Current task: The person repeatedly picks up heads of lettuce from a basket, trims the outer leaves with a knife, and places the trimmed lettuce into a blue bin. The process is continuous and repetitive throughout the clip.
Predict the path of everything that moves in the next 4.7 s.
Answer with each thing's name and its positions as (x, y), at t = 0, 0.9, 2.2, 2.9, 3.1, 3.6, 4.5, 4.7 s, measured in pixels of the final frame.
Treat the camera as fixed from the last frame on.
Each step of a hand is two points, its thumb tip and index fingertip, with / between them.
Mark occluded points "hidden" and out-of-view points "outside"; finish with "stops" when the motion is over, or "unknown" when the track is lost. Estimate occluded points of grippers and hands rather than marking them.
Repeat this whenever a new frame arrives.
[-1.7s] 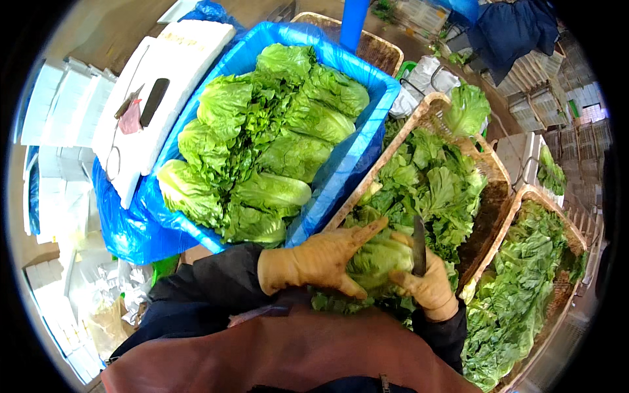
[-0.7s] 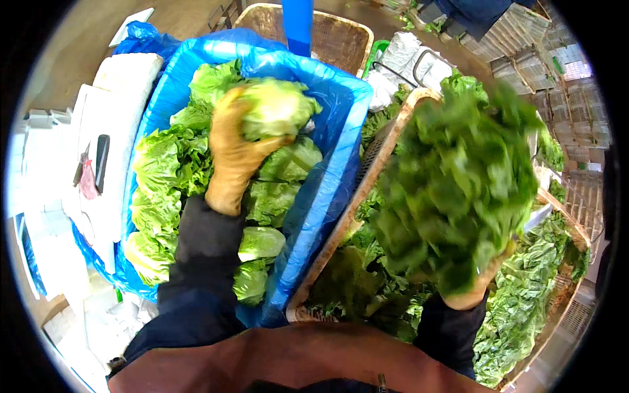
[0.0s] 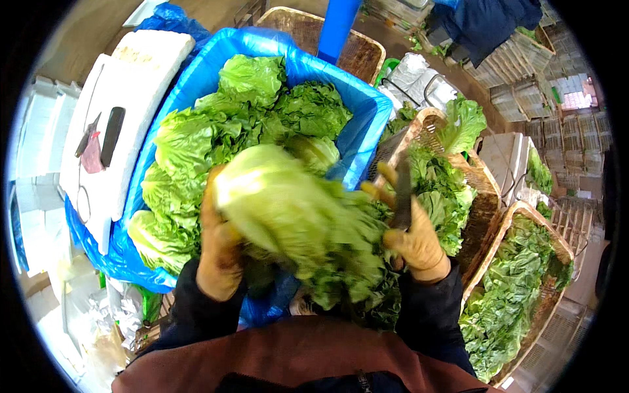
trimming knife: (402, 201) (251, 110) (475, 289) (467, 328) (463, 342) (450, 318) (460, 200) (318, 49)
head of lettuce: (293, 216) (222, 94) (240, 84) stops
head of lettuce: hidden hidden (469, 304) (448, 382) (466, 379) (461, 356) (398, 202) (242, 67)
left hand: (234, 202)/(240, 170) (213, 153)/(202, 116) (382, 321)/(389, 272) (393, 373)/(394, 340) (408, 371)/(408, 336) (401, 324)/(409, 304) (309, 166)/(304, 115) (236, 147)/(232, 110)
right hand: (379, 229)/(374, 176) (235, 134)/(245, 89) (463, 291)/(463, 276) (435, 341)/(434, 324) (446, 337)/(463, 317) (432, 341)/(453, 295) (394, 239)/(396, 214) (281, 92)/(291, 71)

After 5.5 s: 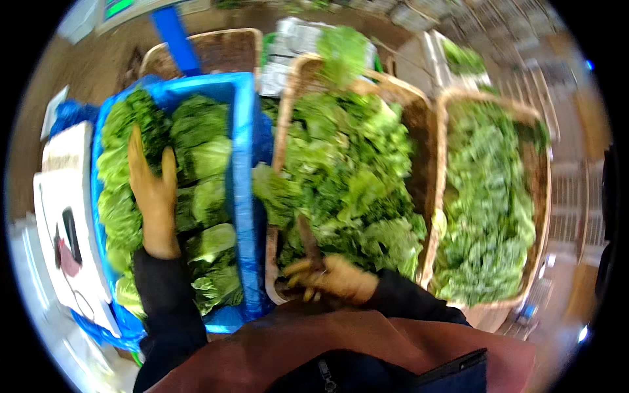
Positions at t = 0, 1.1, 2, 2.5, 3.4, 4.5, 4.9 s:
trimming knife: (310, 244) (446, 244) (447, 215) (397, 260) (359, 241) (438, 265) (414, 238)
head of lettuce: hidden (423, 267) (396, 314) (386, 313) (205, 301) (221, 312) (221, 312)
head of lettuce: hidden hidden hidden hidden hidden (403, 239) (387, 301)
left hand: (169, 153)/(143, 129) (388, 290)/(374, 211) (369, 328)/(370, 264) (364, 286)/(358, 278) (210, 318)/(214, 285) (371, 265)/(363, 222) (366, 333)/(350, 278)
right hand: (308, 280)/(294, 272) (436, 261)/(434, 247) (433, 244)/(439, 208) (399, 298)/(372, 261) (344, 272)/(330, 255) (425, 277)/(421, 262) (421, 249)/(415, 230)

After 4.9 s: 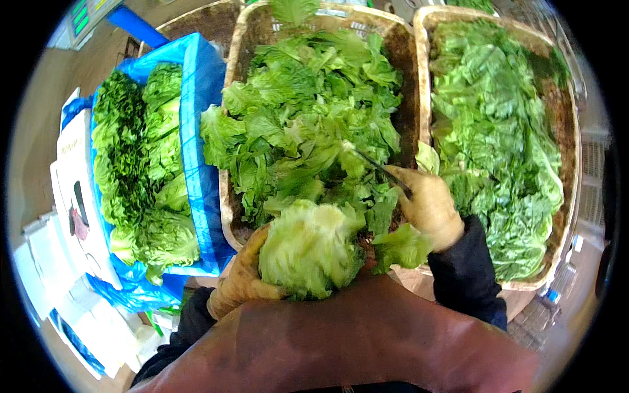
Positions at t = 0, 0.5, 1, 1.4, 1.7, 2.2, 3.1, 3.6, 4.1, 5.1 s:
trimming knife: (385, 174) (393, 141) (407, 150) (397, 161) (297, 121) (182, 187) (466, 10) (414, 188) (396, 178) (341, 150)
head of lettuce: (310, 249) (308, 239) (311, 193) (273, 193) (187, 180) (162, 200) (154, 227) stops
head of lettuce: hidden hidden hidden hidden hidden hidden (447, 43) (328, 117) (271, 107) (254, 220)
left hand: (295, 290)/(291, 219) (277, 276)/(306, 205) (253, 186)/(283, 169) (223, 175)/(249, 156) (162, 216)/(164, 193) (171, 215)/(159, 201) (267, 221)/(256, 195) (281, 118)/(277, 89) (253, 174)/(234, 155) (246, 256)/(249, 187)
right hand: (396, 190)/(388, 164) (372, 189)/(370, 175) (368, 200)/(356, 164) (353, 203)/(364, 131) (250, 172)/(264, 134) (189, 224)/(188, 191) (461, 24)/(462, 23) (382, 197)/(371, 166) (357, 145)/(369, 113) (319, 193)/(320, 157)

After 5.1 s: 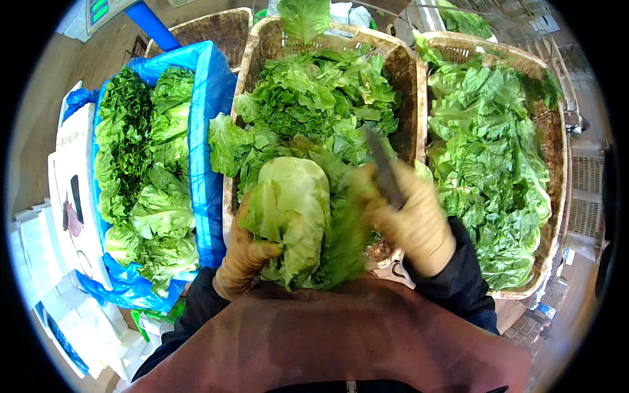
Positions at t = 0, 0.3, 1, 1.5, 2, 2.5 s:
trimming knife: (384, 169) (366, 173) (393, 126) (139, 232) hidden hidden
head of lettuce: (293, 218) (319, 235) (284, 185) (136, 268) (133, 241) (121, 240)
head of lettuce: hidden hidden hidden hidden (262, 144) (283, 153)
left hand: (281, 251)/(281, 187) (287, 217)/(297, 214) (252, 175)/(288, 152) (140, 284)/(127, 283) (136, 243)/(123, 258) (239, 192)/(256, 171)
right hand: (358, 203)/(363, 171) (347, 225)/(333, 189) (359, 144)/(353, 131) (157, 252)/(146, 223) (251, 140)/(252, 108) (346, 190)/(322, 158)

